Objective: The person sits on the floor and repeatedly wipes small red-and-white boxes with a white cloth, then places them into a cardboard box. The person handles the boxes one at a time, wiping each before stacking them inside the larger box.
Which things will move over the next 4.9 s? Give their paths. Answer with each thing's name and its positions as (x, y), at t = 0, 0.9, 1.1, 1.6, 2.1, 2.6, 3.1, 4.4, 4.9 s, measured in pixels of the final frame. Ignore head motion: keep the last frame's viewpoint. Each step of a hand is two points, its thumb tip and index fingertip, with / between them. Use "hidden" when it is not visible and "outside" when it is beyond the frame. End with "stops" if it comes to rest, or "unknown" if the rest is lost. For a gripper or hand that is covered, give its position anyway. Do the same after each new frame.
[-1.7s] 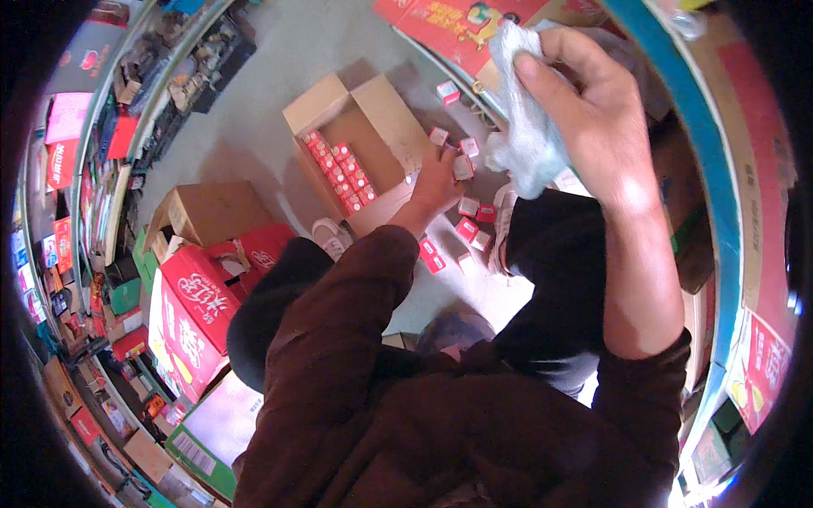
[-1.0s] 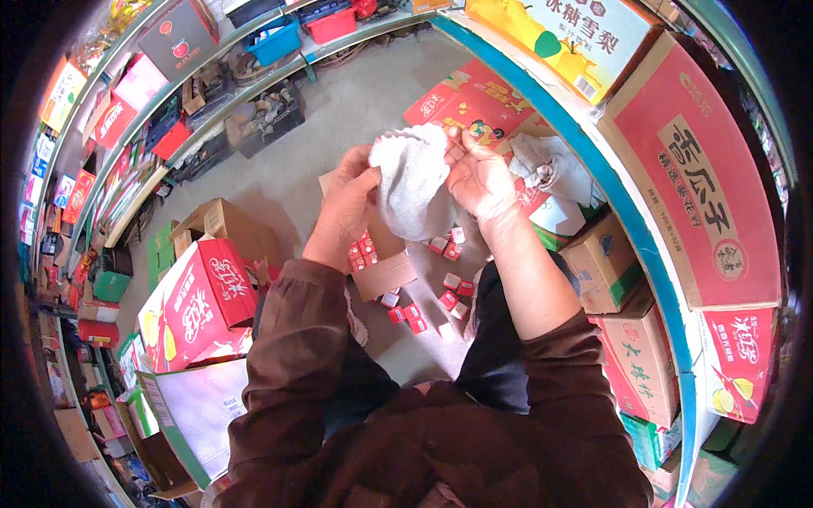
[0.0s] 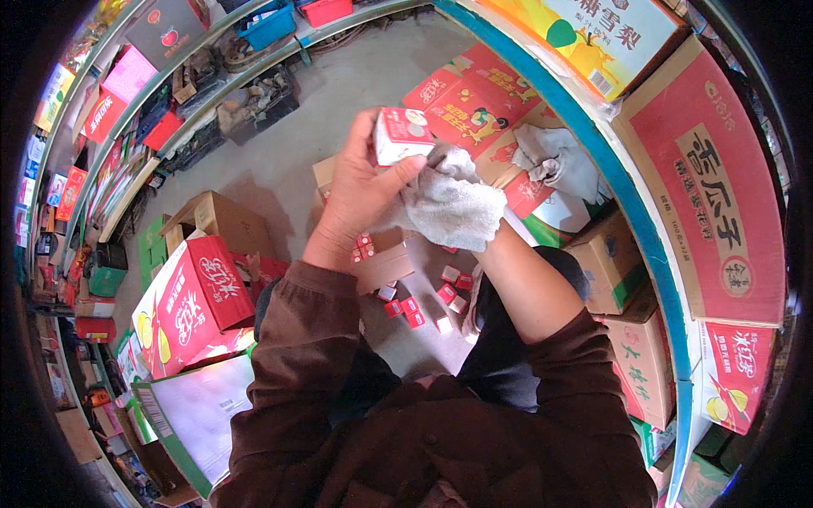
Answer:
white cloth: (453, 203) (470, 177) (458, 174) (456, 166) (464, 165) (472, 170) (463, 168) (474, 164) (464, 170)
small red-and-white box: (403, 136) (402, 152) (403, 157) (408, 163) (417, 160) (407, 149) (407, 151) (418, 160) (407, 154)
left hand: (427, 161)/(402, 116) (410, 174)/(394, 126) (412, 176)/(405, 133) (408, 180)/(411, 138) (422, 174)/(410, 134) (420, 171)/(397, 124) (425, 180)/(407, 140) (408, 164)/(416, 141) (379, 147)/(407, 134)
right hand: (405, 194)/(402, 168) (449, 153)/(447, 131) (431, 160)/(426, 138) (415, 165)/(416, 147) (434, 152)/(436, 136) (430, 171)/(431, 140) (416, 174)/(416, 145) (430, 153)/(427, 137) (426, 165)/(432, 151)

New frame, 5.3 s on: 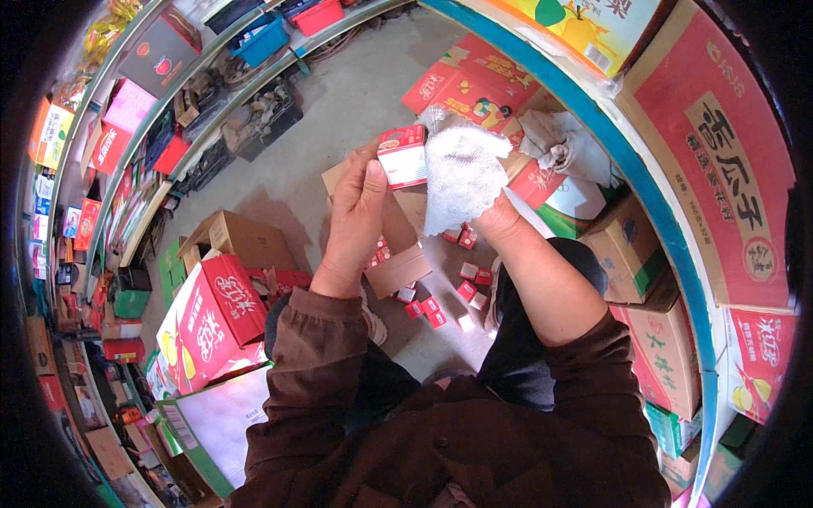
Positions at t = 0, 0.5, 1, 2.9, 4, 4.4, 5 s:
white cloth: (462, 169) (465, 166) (468, 165) (471, 161) (483, 166) (488, 162) (470, 152)
small red-and-white box: (403, 157) (406, 168) (412, 169) (386, 157) (337, 162) (347, 193) (360, 200)
left hand: (378, 159)/(394, 138) (386, 166)/(405, 152) (400, 173)/(405, 151) (408, 175)/(375, 143) (342, 168)/(325, 154) (347, 204)/(335, 191) (360, 214)/(356, 199)
right hand: (422, 172)/(422, 151) (419, 159)/(423, 150) (423, 157)/(427, 148) (474, 113)/(460, 122) (481, 114)/(470, 124) (469, 187)/(472, 133) (454, 174)/(449, 158)

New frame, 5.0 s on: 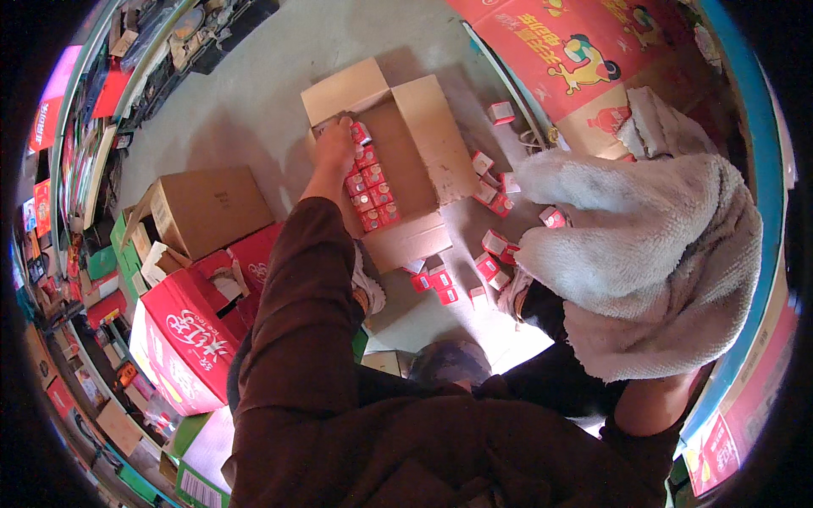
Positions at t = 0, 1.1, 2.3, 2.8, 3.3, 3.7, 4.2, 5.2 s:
white cloth: (648, 254) (632, 261) (699, 304) (699, 240) (636, 224) (642, 194) (620, 184) (644, 202)
small red-and-white box: (358, 133) (340, 138) stops
small red-and-white box: (495, 241) (495, 241) (504, 238) (605, 264) (578, 220) (577, 182) (569, 227) (583, 246)
left hand: (355, 144)/(350, 123) (354, 134)/(357, 119) (486, 242)/(504, 228) (518, 268)/(617, 279) (575, 267)/(573, 156) (540, 220)/(578, 143) (537, 249)/(602, 201) (561, 272)/(599, 211)
right hand: (591, 261)/(608, 245) (563, 317)/(572, 295) (772, 292)/(768, 229) (736, 213)/(712, 150) (583, 208)/(572, 135) (574, 178)/(595, 130) (563, 138)/(561, 108) (602, 147)/(598, 107)

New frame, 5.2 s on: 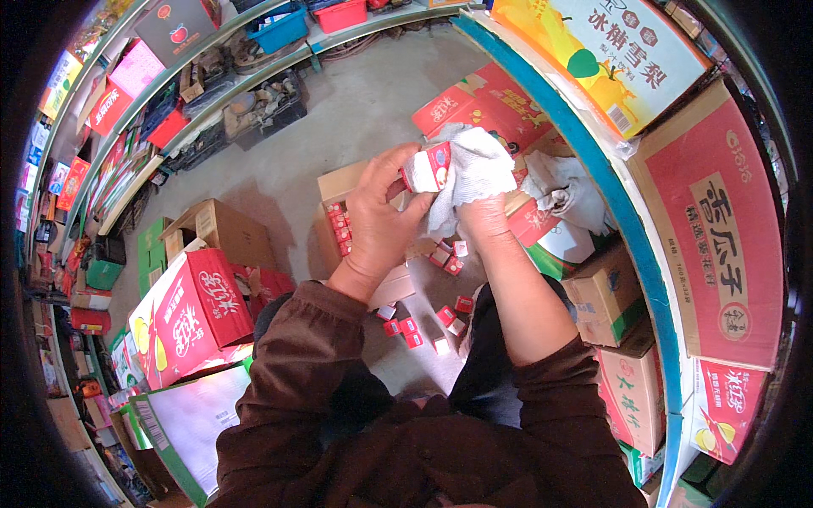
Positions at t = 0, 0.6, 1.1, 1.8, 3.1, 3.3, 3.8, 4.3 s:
white cloth: (476, 171) (450, 186) (478, 179) (476, 177) (466, 187) (467, 187) (451, 192) (465, 187)
small red-and-white box: (428, 169) (415, 156) (412, 152) (418, 175) (415, 178) (416, 176) (400, 186) (412, 179)
left hand: (432, 191)/(419, 148) (417, 188)/(403, 149) (412, 178)/(400, 137) (405, 178)/(413, 160) (400, 183)/(413, 158) (397, 178)/(411, 159) (397, 181)/(409, 162) (377, 168)/(412, 157)
right hand: (444, 151)/(442, 140) (418, 192)/(419, 175) (434, 165)/(438, 146) (441, 175)/(449, 161) (434, 178)/(436, 157) (435, 184)/(437, 162) (415, 194)/(419, 168) (444, 178)/(447, 151)

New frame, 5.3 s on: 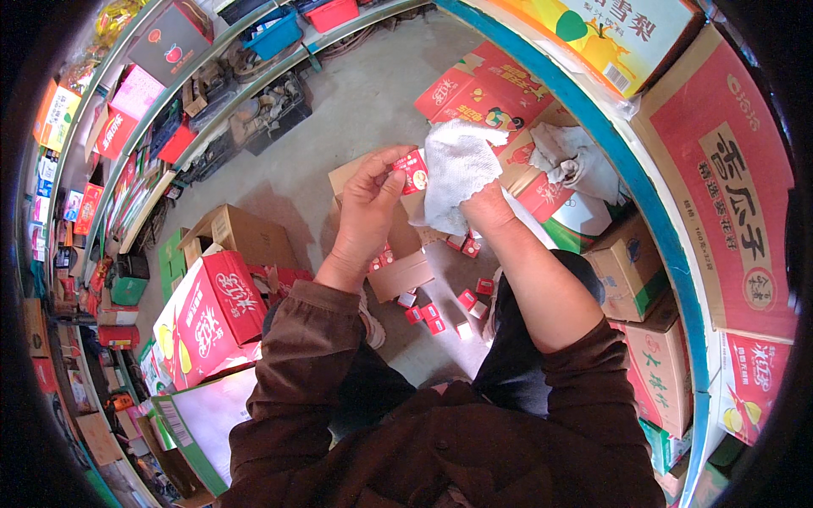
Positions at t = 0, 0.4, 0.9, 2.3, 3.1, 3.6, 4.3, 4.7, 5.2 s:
white cloth: (460, 169) (461, 169) (455, 179) (478, 176) (465, 185) (469, 208) (442, 218) (433, 237) (435, 228)
small red-and-white box: (410, 171) (405, 164) (410, 171) (327, 142) (341, 145) (359, 153) (374, 160) (396, 168) (392, 171)
left hand: (404, 174)/(408, 148) (421, 184)/(404, 141) (405, 193)/(402, 134) (331, 150)/(309, 131) (337, 151)/(326, 133) (367, 171)/(349, 135) (383, 182)/(367, 142) (406, 193)/(387, 148) (384, 192)/(385, 147)
right hand: (430, 169)/(425, 144) (423, 175)/(429, 140) (416, 174)/(416, 147) (465, 162)/(460, 154) (457, 188)/(449, 176) (482, 211)/(482, 209) (432, 198)/(442, 174) (406, 182)/(414, 163) (411, 177)/(418, 159)

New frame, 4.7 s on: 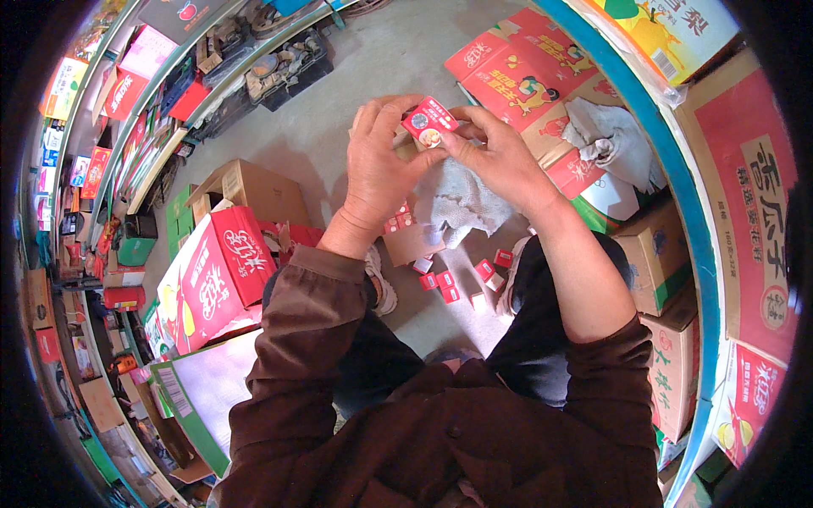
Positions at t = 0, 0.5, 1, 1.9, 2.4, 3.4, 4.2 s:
white cloth: (465, 201) (467, 191) (486, 180) (482, 155) (477, 151) (482, 141) (483, 139)
small red-and-white box: (431, 123) (425, 126) (360, 136) (372, 152) (378, 158) stops
left hand: (440, 151)/(422, 100) (414, 148)/(420, 99) (363, 149)/(349, 131) (377, 161)/(360, 154) (383, 164)/(371, 161) (389, 170)/(370, 164) (389, 169)/(373, 170)
right hand: (441, 138)/(449, 120) (446, 134)/(452, 117) (477, 129)/(484, 112) (498, 143)/(502, 114) (493, 140)/(502, 115) (499, 134)/(508, 115) (499, 136)/(509, 116)

